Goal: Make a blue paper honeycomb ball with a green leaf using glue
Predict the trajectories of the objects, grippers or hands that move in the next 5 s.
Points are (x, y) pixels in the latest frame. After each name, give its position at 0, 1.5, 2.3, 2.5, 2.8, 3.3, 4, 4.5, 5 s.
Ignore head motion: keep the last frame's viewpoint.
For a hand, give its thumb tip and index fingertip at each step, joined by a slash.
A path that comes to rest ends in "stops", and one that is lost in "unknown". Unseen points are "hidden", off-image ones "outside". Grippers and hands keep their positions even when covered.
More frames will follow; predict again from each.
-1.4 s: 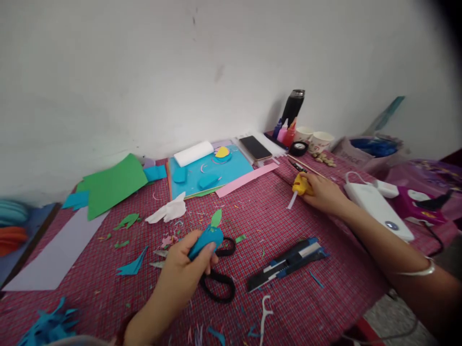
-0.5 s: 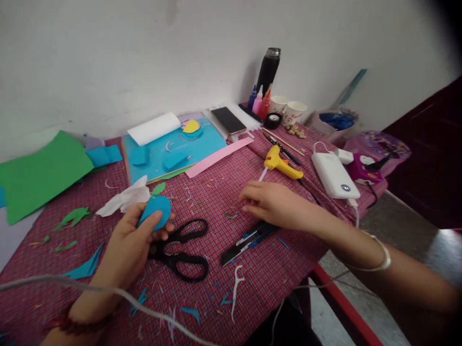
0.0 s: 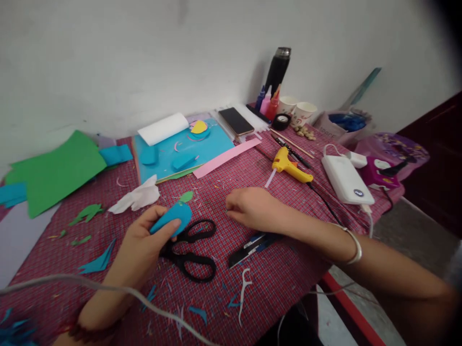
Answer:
blue paper honeycomb ball with green leaf: (173, 218) (199, 231) (198, 231) (199, 232) (200, 232) (202, 233) (207, 243) (205, 243) (117, 262)
small curved green paper stem: hidden (227, 216) (224, 214) (225, 216) (225, 218) (224, 220) (222, 219) (213, 216) (101, 246)
left hand: (182, 220)/(174, 220) (205, 232)/(207, 233) (202, 234)/(207, 233) (201, 235)/(206, 233) (201, 235)/(208, 231) (203, 237)/(209, 235) (214, 242)/(216, 243) (210, 236)/(210, 237) unknown
right hand: (229, 211)/(232, 213) (212, 220)/(216, 225) (213, 221)/(216, 221) (214, 222)/(216, 223) (214, 222)/(216, 224) (214, 223)/(218, 225) (219, 224)/(215, 222) (243, 168)/(241, 176) (226, 190)/(241, 200)

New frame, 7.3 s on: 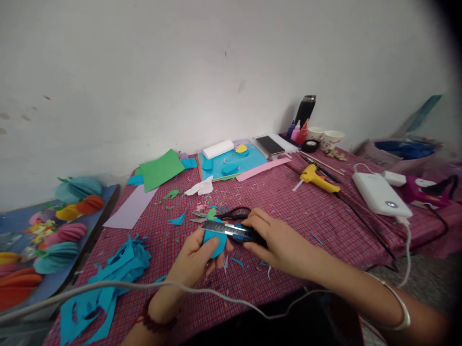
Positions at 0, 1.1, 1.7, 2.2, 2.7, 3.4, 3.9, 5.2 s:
blue paper honeycomb ball with green leaf: (214, 238) (220, 239) (216, 240) (218, 246) (220, 248) (223, 241) (221, 238) (219, 234)
small curved green paper stem: (210, 217) (215, 218) (213, 218) (215, 225) (217, 228) (216, 226) (217, 221) (238, 221)
blue and black utility knife: (249, 235) (252, 229) (247, 230) (253, 229) (256, 231) (256, 237) (272, 258) (285, 259)
left hand: (223, 235)/(227, 245) (227, 233)/(226, 237) (224, 233)/(224, 230) (225, 238)/(224, 241) (228, 242)/(226, 248) (228, 239)/(231, 232) (226, 237)/(229, 239) (227, 232)/(226, 236)
right hand: (248, 243)/(241, 233) (255, 235)/(246, 227) (250, 239)/(239, 227) (255, 236)/(243, 226) (257, 240)/(244, 227) (255, 249)/(246, 240) (264, 243)/(250, 257) (279, 246)/(259, 251)

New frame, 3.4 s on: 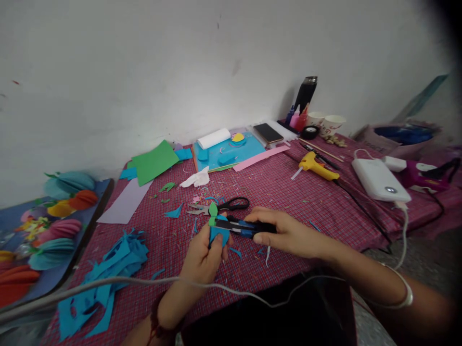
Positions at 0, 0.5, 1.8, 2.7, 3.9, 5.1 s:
blue paper honeycomb ball with green leaf: (219, 233) (218, 230) (215, 226) (211, 228) (229, 214) (231, 217)
small curved green paper stem: (212, 218) (213, 213) (235, 212) (232, 221) (247, 232) (249, 232)
blue and black utility knife: (254, 228) (271, 249) (284, 249) (276, 233) (285, 230) (290, 229)
left hand: (224, 231)/(228, 223) (222, 229)/(227, 231) (224, 223)/(223, 227) (237, 230)/(222, 219) (248, 223)/(238, 215) (247, 224)/(242, 217)
right hand: (253, 240)/(243, 231) (262, 234)/(248, 248) (277, 237)/(257, 242) (276, 242)/(268, 229) (287, 233)/(278, 224) (292, 230)/(284, 224)

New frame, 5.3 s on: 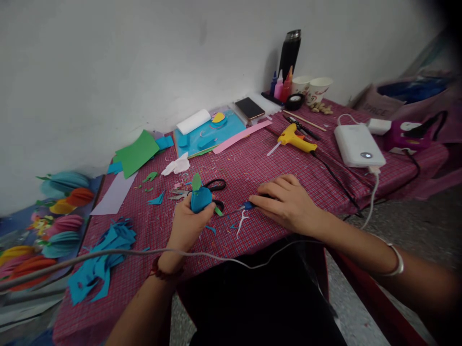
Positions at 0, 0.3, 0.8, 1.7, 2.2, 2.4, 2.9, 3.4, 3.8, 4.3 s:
blue paper honeycomb ball with green leaf: (201, 199) (192, 198) (189, 197) (202, 186) (207, 187) (208, 187) (208, 187) (205, 187) (206, 188) (205, 191)
small curved green paper stem: (218, 211) (211, 209) (209, 208) (213, 163) (208, 166) (208, 169) (206, 169) (205, 171) (206, 172) (202, 177)
blue and black utility knife: (253, 204) (262, 207) (261, 167) stops
left hand: (216, 204)/(213, 198) (208, 202)/(205, 196) (205, 202)/(200, 196) (203, 178)/(207, 187) (212, 184)/(213, 186) (211, 180)/(215, 183) (211, 180)/(217, 185) (209, 178)/(216, 186) (207, 178)/(215, 186) (205, 179)/(212, 184)
right hand: (258, 204)/(250, 201) (262, 202)/(255, 200) (253, 168)/(246, 150) (209, 165)/(214, 166) (204, 168)/(210, 170) (203, 169)/(209, 172) (203, 169)/(209, 172) (202, 171)/(208, 174) (202, 172)/(208, 174) (204, 170)/(207, 168)

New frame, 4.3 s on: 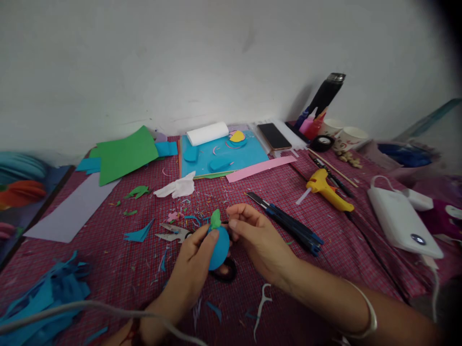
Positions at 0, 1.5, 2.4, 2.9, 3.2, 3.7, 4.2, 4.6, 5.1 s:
blue paper honeycomb ball with green leaf: (218, 247) (206, 234) (214, 232) (220, 244) (224, 244) (213, 239) (209, 279) outside outside
small curved green paper stem: (216, 223) (193, 215) (241, 223) (239, 224) (242, 220) (231, 213) (215, 244) (208, 341) outside
right hand: (228, 222)/(229, 216) (218, 244)/(216, 240) (223, 231)/(236, 233) (218, 236)/(232, 235) (217, 233)/(227, 234) (218, 234)/(223, 236) (217, 264)/(228, 267) outside outside

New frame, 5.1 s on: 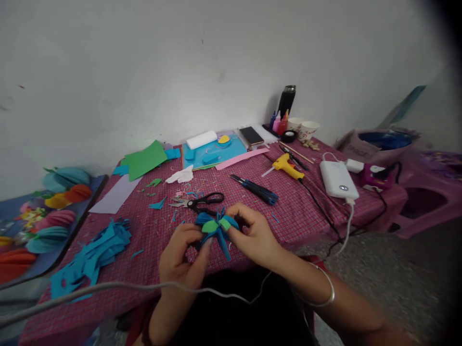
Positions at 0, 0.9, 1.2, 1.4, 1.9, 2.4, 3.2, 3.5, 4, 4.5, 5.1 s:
blue paper honeycomb ball with green leaf: (217, 230) (228, 237) (227, 241) (227, 244) (227, 244) (231, 251) (238, 252) (229, 239) (227, 236) (230, 241) (226, 243)
small curved green paper stem: (224, 224) (215, 223) (216, 226) (218, 230) (221, 236) (219, 230) (216, 241) (213, 242) (210, 243) (206, 245) (211, 261)
left hand: (208, 239)/(207, 243) (223, 239)/(222, 244) (223, 238)/(223, 249) (222, 242)/(223, 250) (222, 248)/(224, 253) (228, 257)/(220, 207) (235, 240)/(234, 252) (218, 230)/(216, 238) (220, 230)/(217, 235) (229, 244)/(222, 222) (221, 249)/(220, 246)
right hand: (222, 226)/(225, 228) (236, 238)/(235, 248) (236, 240)/(238, 251) (239, 242)/(238, 252) (236, 247)/(240, 253) (237, 243)/(242, 246) (240, 243)/(236, 239) (242, 235)/(242, 227) (237, 227)/(239, 229) (237, 230)/(241, 235) (239, 240)/(237, 244)

